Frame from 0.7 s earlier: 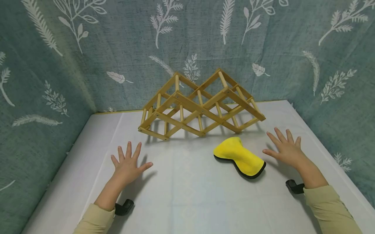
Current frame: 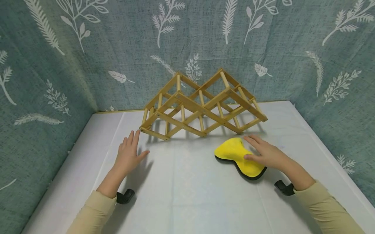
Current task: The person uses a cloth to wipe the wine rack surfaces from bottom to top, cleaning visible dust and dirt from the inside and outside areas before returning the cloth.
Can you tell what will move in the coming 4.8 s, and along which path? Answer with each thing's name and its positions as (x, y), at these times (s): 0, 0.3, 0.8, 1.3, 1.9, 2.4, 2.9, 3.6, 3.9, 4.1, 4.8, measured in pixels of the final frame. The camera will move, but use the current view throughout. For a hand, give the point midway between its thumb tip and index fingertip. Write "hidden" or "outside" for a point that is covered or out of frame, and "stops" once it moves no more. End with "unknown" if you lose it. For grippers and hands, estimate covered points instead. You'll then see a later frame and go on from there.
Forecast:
yellow cloth with black trim: (241, 157) (241, 157) (238, 157) (238, 158) (254, 140) (256, 138) (262, 134) (249, 141) (256, 137) (264, 135) (248, 142)
left hand: (139, 140) (140, 129) (144, 125) (146, 124) (147, 125) (147, 125) (147, 125) (146, 124) stops
right hand: (238, 146) (229, 153) (230, 151) (230, 152) (250, 134) (253, 131) (261, 126) (242, 133) (251, 129) (260, 126) (242, 133)

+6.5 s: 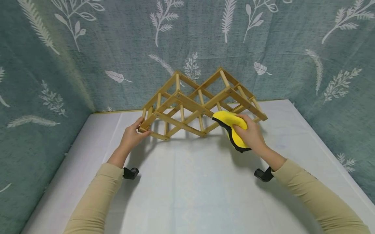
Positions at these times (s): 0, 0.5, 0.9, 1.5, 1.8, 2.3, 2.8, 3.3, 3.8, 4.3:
yellow cloth with black trim: (233, 129) (242, 122) (212, 146) (219, 138) (227, 137) (247, 121) (241, 124) (192, 146) (173, 149) (176, 142)
right hand: (229, 120) (238, 115) (206, 137) (215, 130) (222, 128) (243, 113) (238, 116) (188, 137) (168, 141) (173, 134)

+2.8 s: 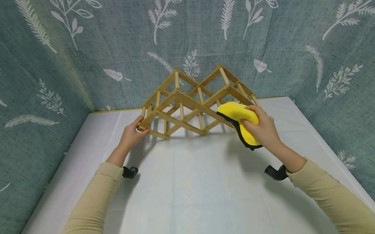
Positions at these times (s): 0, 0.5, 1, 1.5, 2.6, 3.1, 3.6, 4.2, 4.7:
yellow cloth with black trim: (241, 122) (192, 144) (173, 147) (176, 140) (204, 124) (217, 111) (226, 105) (185, 147) (177, 150)
right hand: (237, 114) (188, 136) (167, 140) (173, 133) (201, 117) (216, 104) (224, 97) (180, 136) (171, 141)

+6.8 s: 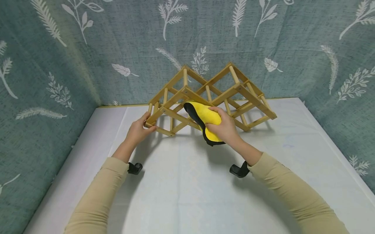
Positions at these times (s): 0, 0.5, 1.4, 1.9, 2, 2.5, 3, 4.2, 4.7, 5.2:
yellow cloth with black trim: (206, 122) (222, 110) (187, 128) (179, 114) (183, 111) (187, 113) (186, 113) (181, 129) (223, 122) (285, 124)
right hand: (202, 117) (219, 106) (184, 123) (178, 107) (181, 106) (185, 109) (185, 109) (180, 121) (222, 115) (284, 117)

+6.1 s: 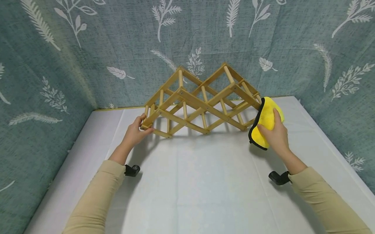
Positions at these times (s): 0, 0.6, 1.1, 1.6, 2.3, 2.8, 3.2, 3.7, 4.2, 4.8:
yellow cloth with black trim: (266, 123) (256, 114) (243, 105) (233, 98) (274, 122) (258, 118) (248, 111) (237, 104) (242, 131) (253, 141)
right hand: (262, 115) (251, 106) (237, 98) (228, 91) (268, 113) (252, 110) (241, 104) (231, 97) (234, 122) (243, 132)

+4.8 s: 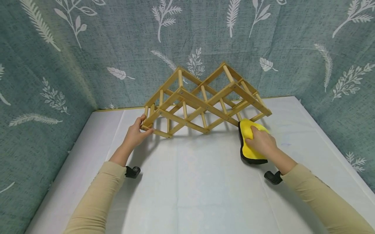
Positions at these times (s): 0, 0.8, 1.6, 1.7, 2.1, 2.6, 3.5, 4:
yellow cloth with black trim: (253, 141) (237, 136) (215, 127) (211, 126) (201, 120) (197, 117) (253, 144) (237, 134)
right hand: (243, 132) (228, 128) (205, 121) (201, 119) (191, 113) (189, 111) (242, 138) (227, 129)

